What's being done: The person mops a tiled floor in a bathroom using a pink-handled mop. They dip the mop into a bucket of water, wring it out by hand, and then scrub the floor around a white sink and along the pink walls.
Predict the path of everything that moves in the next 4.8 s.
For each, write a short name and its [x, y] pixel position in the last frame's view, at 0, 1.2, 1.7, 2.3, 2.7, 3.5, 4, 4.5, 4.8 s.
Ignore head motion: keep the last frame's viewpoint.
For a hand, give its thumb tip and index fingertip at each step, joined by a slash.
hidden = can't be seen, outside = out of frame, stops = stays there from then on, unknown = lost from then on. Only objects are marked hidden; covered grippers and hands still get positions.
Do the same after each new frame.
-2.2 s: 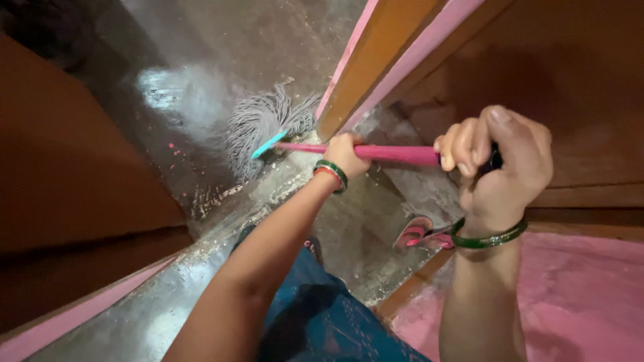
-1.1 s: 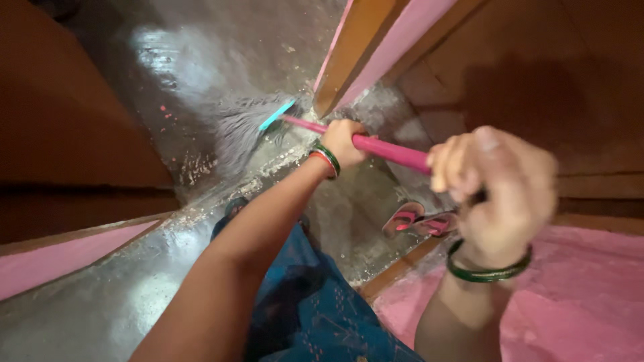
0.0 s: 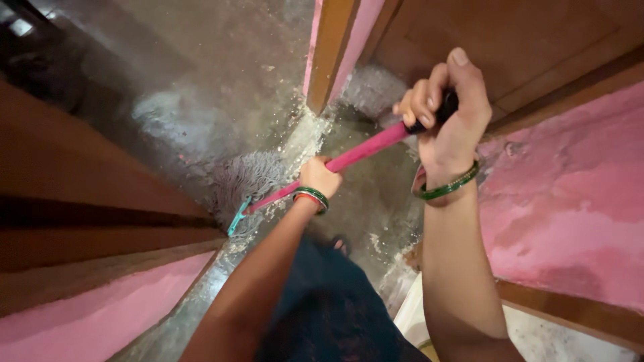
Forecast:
pink-handled string mop: [284, 192] [411, 160] [463, 250] [480, 347] outside outside outside outside outside
left hand: [340, 169]/[336, 167] [525, 107]/[477, 129] [417, 253]/[432, 203] outside/[471, 349] outside outside outside/[468, 361] outside outside
right hand: [467, 53]/[444, 112] [381, 167]/[388, 171] [488, 214]/[486, 224] outside outside outside outside outside outside

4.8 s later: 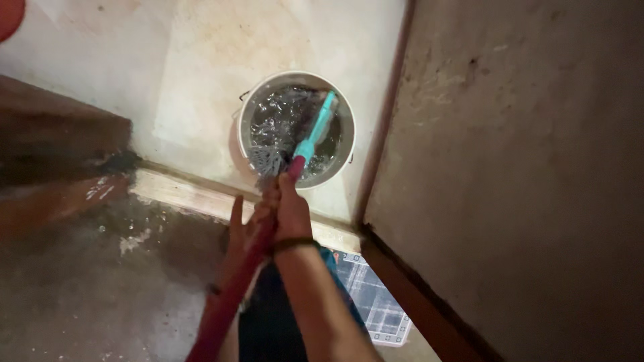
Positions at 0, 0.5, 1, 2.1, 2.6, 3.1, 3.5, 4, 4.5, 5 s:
pink-handled string mop: [277, 206] [272, 199] [290, 185] [284, 197] [277, 177] [277, 186] [295, 187] [282, 186] [287, 195] [274, 206]
left hand: [271, 217]/[263, 193] [270, 255]/[276, 248] [242, 127]/[255, 123] [257, 116]/[270, 112] [254, 116]/[265, 118] [255, 121]/[271, 134] [264, 144]/[270, 148] [257, 134]/[265, 148] [256, 125]/[270, 137] [260, 99]/[310, 133]
right hand: [285, 172]/[277, 185] [269, 179]/[264, 188] [286, 190]/[264, 206] [283, 214]/[264, 240] [276, 172]/[268, 192] [280, 181]/[268, 200] [296, 193]/[280, 211] [290, 174]/[277, 192] [275, 208]/[260, 232] [253, 259]/[239, 274]

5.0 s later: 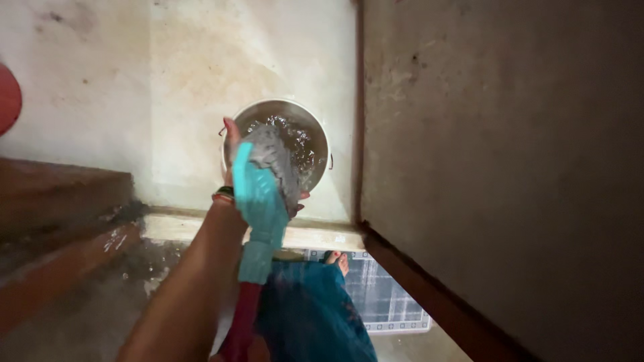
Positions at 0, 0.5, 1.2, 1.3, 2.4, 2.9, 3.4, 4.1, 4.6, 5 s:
pink-handled string mop: [262, 226] [234, 226] [271, 211] [261, 216] [298, 219] [280, 221] [226, 230] [293, 218] [308, 243] [301, 255]
left hand: [230, 137]/[285, 153] [227, 162]/[274, 165] [252, 176]/[284, 172] [253, 178]/[284, 173] [286, 180]/[296, 175] [290, 201]/[301, 197] [277, 213]/[286, 210] [307, 206]/[317, 201] [314, 201]/[317, 177] [315, 189]/[316, 191]
right hand: [249, 277]/[240, 292] [271, 216]/[255, 221] [257, 127]/[299, 107] [252, 121]/[294, 101] [260, 107]/[265, 112] [233, 108]/[254, 105] [288, 155]/[257, 144] [264, 85]/[267, 93] [243, 119]/[258, 110] [252, 138]/[263, 106]

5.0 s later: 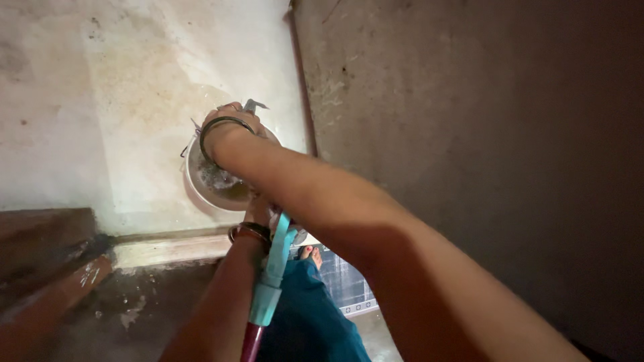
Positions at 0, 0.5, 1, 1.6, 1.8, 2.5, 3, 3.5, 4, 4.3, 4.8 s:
pink-handled string mop: [277, 251] [272, 230] [229, 230] [248, 226] [250, 225] [179, 204] [141, 258] outside outside outside outside
left hand: [279, 193]/[280, 195] [271, 183]/[278, 191] [223, 209]/[237, 214] [252, 183]/[263, 187] [266, 177]/[276, 181] [174, 109]/[177, 99] [134, 35]/outside outside unknown
right hand: [218, 157]/[223, 128] [191, 127]/[207, 113] [274, 143]/[222, 138] [183, 114]/[200, 100] [184, 129]/[220, 92] [230, 85]/[216, 88] [116, 315]/[116, 292] [83, 342]/[97, 339] outside outside unknown

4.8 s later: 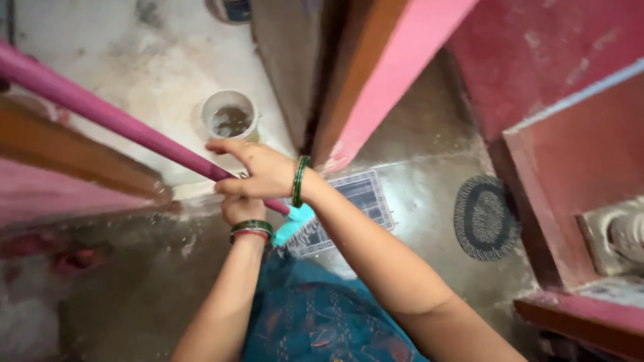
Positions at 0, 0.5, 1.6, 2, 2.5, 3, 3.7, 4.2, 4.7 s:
pink-handled string mop: [216, 174] [467, 186] [601, 136] [629, 142] [639, 117] [584, 22] outside outside outside
left hand: [251, 172]/[251, 179] [460, 205]/[445, 199] [583, 164]/[593, 126] [622, 178]/[609, 175] [605, 144]/[587, 148] [562, 65]/[549, 71] outside outside outside
right hand: [218, 189]/[207, 141] [510, 163]/[492, 165] outside outside outside outside outside outside outside

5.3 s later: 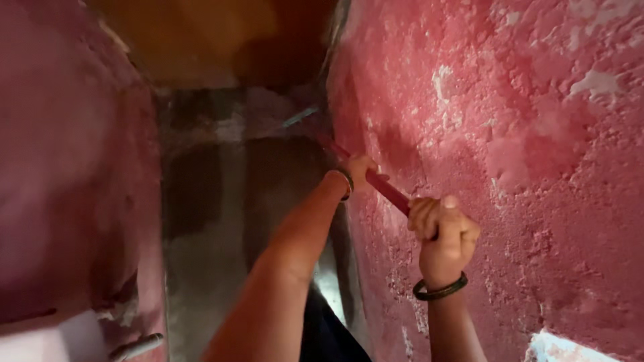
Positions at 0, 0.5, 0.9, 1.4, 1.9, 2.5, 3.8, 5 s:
pink-handled string mop: [344, 154] [235, 135] [321, 129] [312, 134] [286, 138] [319, 129] [291, 361] [381, 330]
left hand: [382, 179]/[372, 174] [282, 157]/[277, 151] [351, 156]/[353, 148] [347, 170]/[343, 157] [323, 157]/[313, 160] [349, 164]/[347, 159] [328, 276]/[323, 284] [418, 304]/[417, 296]
right hand: [454, 198]/[431, 232] [332, 149]/[321, 169] [434, 151]/[422, 186] [422, 161]/[407, 191] [399, 158]/[390, 179] [431, 151]/[417, 186] [436, 270]/[447, 305] outside

